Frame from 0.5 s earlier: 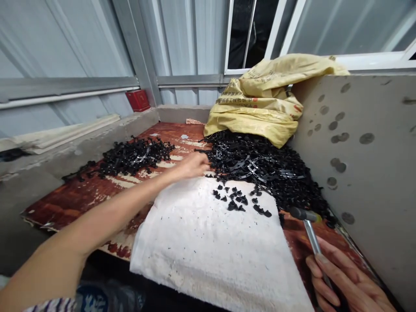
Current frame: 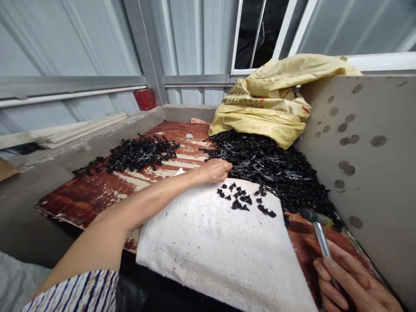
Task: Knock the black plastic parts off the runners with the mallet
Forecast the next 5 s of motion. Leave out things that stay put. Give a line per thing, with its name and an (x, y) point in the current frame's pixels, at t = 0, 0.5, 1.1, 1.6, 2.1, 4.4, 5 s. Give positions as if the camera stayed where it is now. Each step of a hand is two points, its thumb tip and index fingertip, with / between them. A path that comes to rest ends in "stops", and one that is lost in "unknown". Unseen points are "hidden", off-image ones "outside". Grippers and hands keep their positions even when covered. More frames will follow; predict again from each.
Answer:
mallet with black and yellow head: hidden hidden (301, 257) (294, 248) (295, 245) (320, 252) (322, 253)
black plastic cross-shaped runner: hidden hidden (268, 246) (213, 208) (220, 195) (217, 200) (224, 206)
left hand: (223, 172)/(225, 176) (235, 171)/(236, 177) (268, 246)/(257, 248) (220, 203)/(216, 207) (224, 190)/(221, 194) (223, 194)/(216, 197) (229, 203)/(220, 207)

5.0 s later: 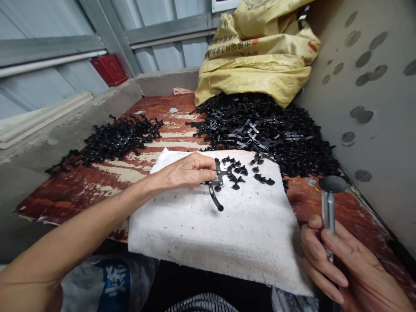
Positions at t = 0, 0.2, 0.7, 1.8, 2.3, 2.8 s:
mallet with black and yellow head: (328, 218) (328, 219) (332, 221) stops
black plastic cross-shaped runner: (213, 184) (219, 192) (231, 211) (223, 183) (216, 177) (233, 187)
left hand: (218, 180)/(209, 185) (224, 184)/(215, 191) (232, 201)/(228, 211) (225, 177)/(217, 182) (219, 172)/(212, 176) (236, 181)/(228, 183)
right hand: (318, 227)/(309, 228) (318, 229)/(309, 228) (321, 229)/(310, 226) (328, 231)/(317, 228) (326, 232)/(317, 228) (321, 229)/(313, 226)

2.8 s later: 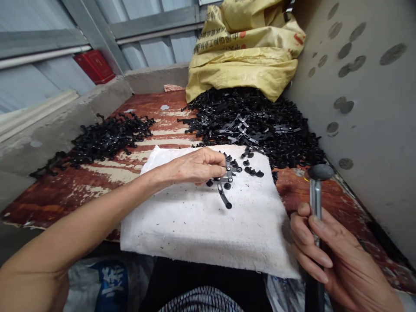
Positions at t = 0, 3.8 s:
black plastic cross-shaped runner: (222, 180) (184, 178)
left hand: (225, 174)/(217, 177) (186, 174)/(184, 178)

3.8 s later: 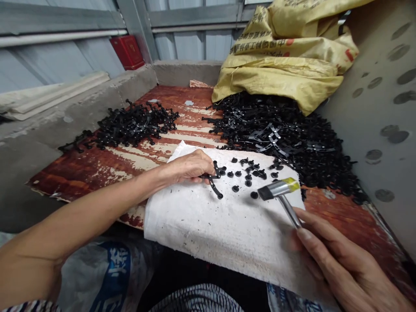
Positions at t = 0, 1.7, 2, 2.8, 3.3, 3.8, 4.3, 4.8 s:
mallet with black and yellow head: hidden (250, 162) (242, 169) (248, 168) (289, 182) (299, 192) stops
black plastic cross-shaped runner: (211, 178) (211, 178) (210, 177) (221, 185) (212, 177) (219, 171) stops
left hand: (213, 174)/(212, 178) (215, 173)/(211, 178) (215, 173)/(211, 177) (228, 178)/(222, 182) (225, 170)/(219, 172) (223, 172)/(224, 166) stops

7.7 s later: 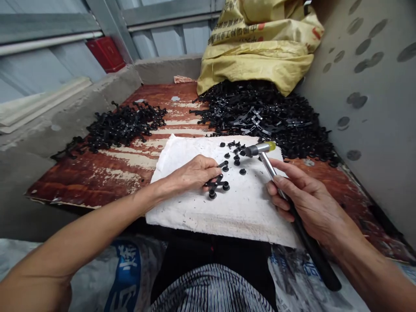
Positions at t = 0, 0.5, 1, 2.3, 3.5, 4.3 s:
mallet with black and yellow head: (272, 175) (274, 175) (274, 174) hidden (269, 176) (283, 177)
black plastic cross-shaped runner: (216, 181) (218, 181) (217, 180) (215, 180) (229, 187) (241, 180)
left hand: (222, 172)/(215, 181) (223, 171)/(217, 181) (222, 170)/(216, 181) (219, 173)/(211, 178) (234, 178)/(227, 190) (239, 176)/(238, 181)

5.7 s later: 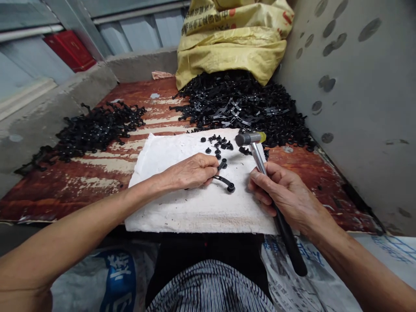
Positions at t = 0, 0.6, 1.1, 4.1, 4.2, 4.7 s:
mallet with black and yellow head: (261, 166) (256, 165) (269, 152) hidden (315, 172) (312, 173)
left hand: (217, 173)/(213, 180) (212, 172)/(206, 178) (211, 174)/(203, 179) (193, 117)/(192, 111) (195, 115)/(193, 112) (179, 92)/(174, 86)
right hand: (247, 172)/(255, 182) (259, 172)/(248, 161) (272, 172)/(255, 140) unknown

